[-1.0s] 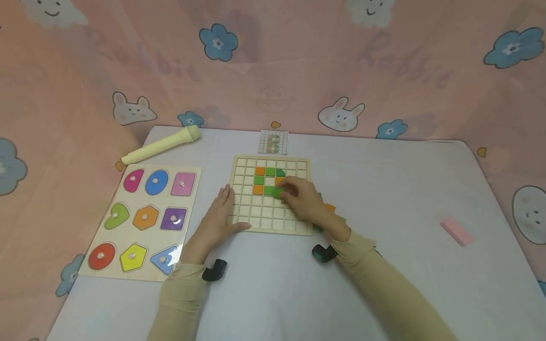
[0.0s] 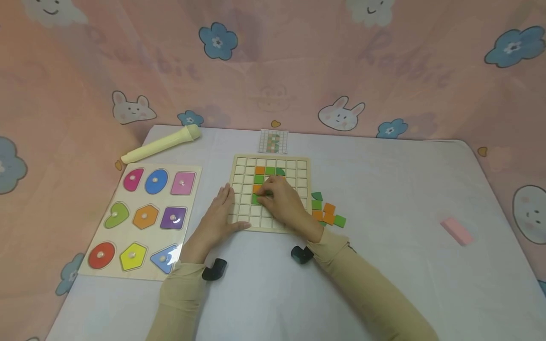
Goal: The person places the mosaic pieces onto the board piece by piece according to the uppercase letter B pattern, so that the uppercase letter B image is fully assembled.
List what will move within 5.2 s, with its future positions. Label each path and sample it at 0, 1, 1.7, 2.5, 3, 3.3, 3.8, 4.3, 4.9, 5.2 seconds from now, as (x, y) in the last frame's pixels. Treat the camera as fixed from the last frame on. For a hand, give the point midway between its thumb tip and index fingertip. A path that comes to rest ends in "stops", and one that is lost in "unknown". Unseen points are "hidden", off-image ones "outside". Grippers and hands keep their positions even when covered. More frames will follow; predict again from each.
orange square tile: (329, 208) hidden (329, 209) (305, 201) (281, 200) (270, 199) stops
right hand: (265, 199) (311, 196) (335, 212) (309, 200) (288, 199) (279, 199) (275, 199) (286, 205) (315, 208) (324, 197)

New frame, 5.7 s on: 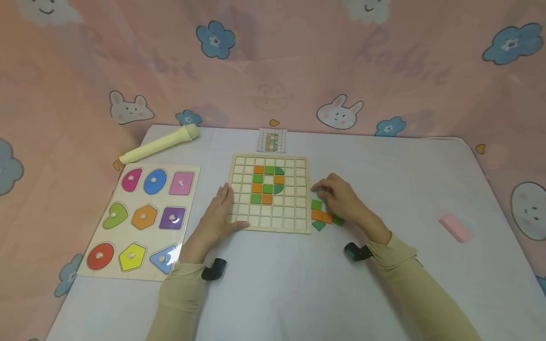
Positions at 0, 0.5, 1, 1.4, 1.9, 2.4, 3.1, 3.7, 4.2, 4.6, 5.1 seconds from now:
teal quarter-circle tile: (317, 190) (304, 191) (282, 199) (278, 200) stops
orange square tile: (317, 215) (317, 215) (317, 215) (317, 215) (317, 215) (317, 215) (317, 215) (317, 215) (317, 215) (319, 214) (323, 206)
right hand: (323, 192) (311, 193) (289, 198) (285, 200) (295, 204) (318, 215) (323, 212) (323, 211) (322, 211) (325, 208) (331, 197)

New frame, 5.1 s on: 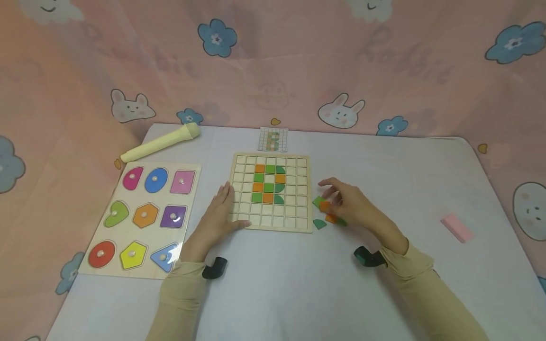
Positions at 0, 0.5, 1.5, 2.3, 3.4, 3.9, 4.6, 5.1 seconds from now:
orange square tile: (324, 206) (294, 202) (256, 208) stops
green square tile: (317, 202) (317, 202) (317, 202) hidden (318, 210) (312, 206) (281, 209) (278, 209)
right hand: (332, 196) (302, 202) (266, 208) (293, 214) (328, 207) (322, 204) (291, 208) (288, 211)

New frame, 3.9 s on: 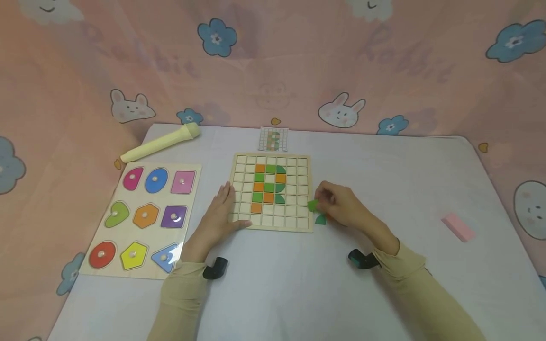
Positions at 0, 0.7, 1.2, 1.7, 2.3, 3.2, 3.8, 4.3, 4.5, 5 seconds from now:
green square tile: (313, 206) (281, 208) stops
green square tile: (343, 219) (343, 219) (343, 219) (343, 219) (343, 219) (316, 194) (266, 212) (255, 219) stops
right hand: (323, 203) (292, 207) (288, 210) (307, 215) (345, 218) (324, 195) (277, 211) (266, 217) (273, 217) (312, 214)

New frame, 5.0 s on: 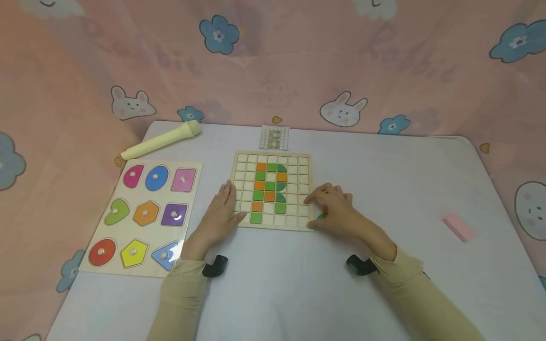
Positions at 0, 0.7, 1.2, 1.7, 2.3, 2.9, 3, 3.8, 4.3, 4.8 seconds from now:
orange square tile: (326, 208) (327, 203) (300, 203) (274, 214) (268, 219) stops
teal quarter-circle tile: (322, 217) (322, 217) (322, 217) (322, 217) (322, 217) (322, 217) (322, 217) (324, 214) (309, 203) (282, 217)
right hand: (313, 213) (336, 204) (309, 206) (283, 216) (278, 220) (303, 220) (308, 220) (326, 215) (312, 206) (292, 216)

